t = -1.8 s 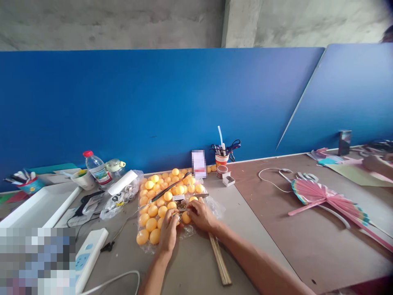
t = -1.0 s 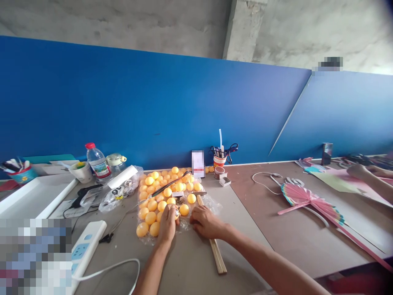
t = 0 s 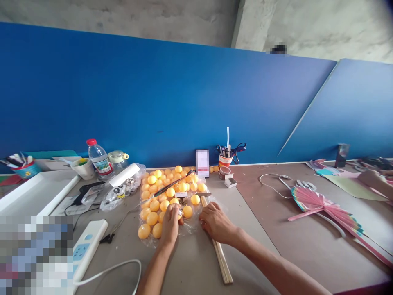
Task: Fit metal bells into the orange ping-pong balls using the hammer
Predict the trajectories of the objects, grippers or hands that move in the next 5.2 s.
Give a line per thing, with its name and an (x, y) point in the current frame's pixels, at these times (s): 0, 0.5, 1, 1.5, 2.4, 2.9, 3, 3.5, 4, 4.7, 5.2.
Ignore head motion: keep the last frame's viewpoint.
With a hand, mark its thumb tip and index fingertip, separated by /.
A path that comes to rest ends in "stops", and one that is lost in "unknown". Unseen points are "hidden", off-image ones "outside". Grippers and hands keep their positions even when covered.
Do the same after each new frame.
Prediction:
orange ping-pong ball: (181, 220) (180, 220) (177, 211) (181, 211) (180, 211) (181, 211) (181, 211) (181, 212) stops
left hand: (177, 204)/(180, 211) (177, 203)/(180, 209) (185, 209)/(179, 203) (186, 211)/(181, 204) (184, 212)/(179, 203) (184, 212)/(179, 203) (184, 213)/(179, 202) (184, 213)/(182, 203) stops
right hand: (204, 224)/(202, 226) (202, 211)/(203, 214) (187, 211)/(189, 211) (191, 208)/(192, 209) (188, 210)/(189, 211) (189, 212)/(189, 214) (189, 212)/(189, 214) (188, 214)/(188, 216) stops

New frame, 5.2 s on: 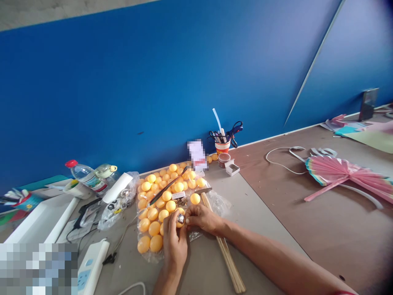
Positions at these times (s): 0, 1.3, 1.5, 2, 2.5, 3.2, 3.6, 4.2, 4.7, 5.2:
small shiny metal bell: (181, 219) (181, 219) (180, 216) (177, 214) (178, 214) (178, 213) (177, 215) (173, 213) (175, 216) (180, 214)
orange ping-pong ball: (179, 222) (180, 222) (179, 220) (177, 219) (175, 223) (173, 222) (172, 224) (175, 218) (177, 220) (190, 220)
wooden-handled hammer: (221, 241) (221, 241) (221, 241) (221, 241) (221, 241) (220, 242) (227, 223) (212, 229) (210, 237) (216, 235)
left hand: (182, 221)/(180, 210) (182, 219)/(182, 210) (181, 217)/(179, 208) (181, 216)/(175, 210) (181, 217)/(175, 209) (181, 216)/(177, 207) (181, 216)/(177, 207) (179, 213)/(174, 207) (182, 215)/(176, 207) (183, 215)/(180, 208)
right hand: (183, 223)/(189, 224) (186, 214)/(189, 215) (186, 214)/(189, 216) (184, 217)/(189, 221) (193, 210)/(194, 212) (206, 223)/(205, 206) (211, 208)/(208, 197) (197, 218)/(189, 208) (195, 231)/(191, 222) (199, 227)/(190, 217)

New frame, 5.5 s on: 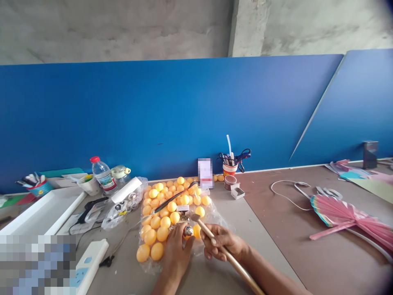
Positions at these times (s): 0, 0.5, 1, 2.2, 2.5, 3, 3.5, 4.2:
wooden-handled hammer: (225, 251) (222, 255) (222, 257) stops
left hand: (190, 235)/(189, 225) (187, 236)/(187, 228) (187, 237)/(189, 229) (188, 237)/(187, 236) stops
right hand: (212, 243)/(202, 239) (202, 246)/(200, 244) (202, 249)/(199, 247) (202, 259)/(201, 255) (203, 261)/(202, 258) (203, 260)/(203, 259) (202, 257)/(201, 255) (204, 257)/(204, 257)

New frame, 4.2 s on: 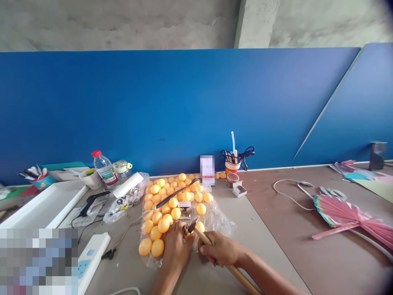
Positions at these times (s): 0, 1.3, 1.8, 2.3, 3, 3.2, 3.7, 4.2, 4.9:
wooden-handled hammer: (222, 256) (223, 255) (225, 249) (224, 253) (235, 273) stops
left hand: (189, 232)/(188, 232) (191, 232)/(188, 230) (190, 230)/(188, 225) (192, 230)/(189, 222) (194, 231)/(193, 223) (194, 232)/(192, 223) (194, 232)/(190, 223) (192, 231)/(190, 219) (192, 231)/(189, 219)
right hand: (205, 253)/(206, 253) (202, 248)/(204, 249) (205, 232)/(206, 231) (205, 227)/(203, 222) (203, 238)/(190, 227) (202, 239)/(190, 226) (203, 240)/(192, 228) (203, 242)/(192, 232) (203, 243)/(195, 235)

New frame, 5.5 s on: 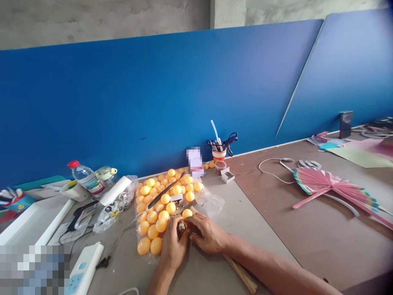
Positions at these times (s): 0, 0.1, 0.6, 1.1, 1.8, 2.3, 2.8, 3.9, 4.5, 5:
small shiny metal bell: (182, 226) (182, 226) (182, 225) (183, 226) (184, 227) (182, 226) (182, 225) (183, 228) (180, 225) (171, 221)
left hand: (187, 227)/(185, 219) (187, 227)/(186, 220) (186, 226)/(181, 215) (185, 228)/(180, 214) (187, 230)/(184, 221) (187, 229)/(185, 219) (186, 228)/(185, 218) (187, 229)/(188, 222) (185, 224)/(185, 218) (175, 217)/(175, 214)
right hand: (196, 238)/(185, 228) (196, 238)/(184, 227) (196, 238)/(184, 227) (196, 237)/(184, 223) (197, 238)/(184, 227) (195, 237)/(185, 226) (196, 237)/(184, 224) (195, 237)/(186, 226) (198, 217)/(192, 213) (205, 211)/(199, 208)

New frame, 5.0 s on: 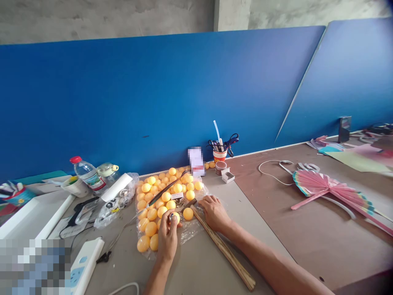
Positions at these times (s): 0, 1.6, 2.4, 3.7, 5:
small shiny metal bell: (171, 218) (177, 216) stops
orange ping-pong ball: (188, 214) (188, 214) (187, 214) (179, 218) (180, 221)
left hand: (175, 214)/(175, 211) (182, 219)/(177, 209) (182, 217)/(177, 209) (181, 217)/(179, 209) (181, 221)/(178, 212)
right hand: (205, 209)/(199, 206) (189, 205)/(186, 204) (187, 206)/(188, 205) (185, 217)/(186, 219) (188, 219)/(187, 219)

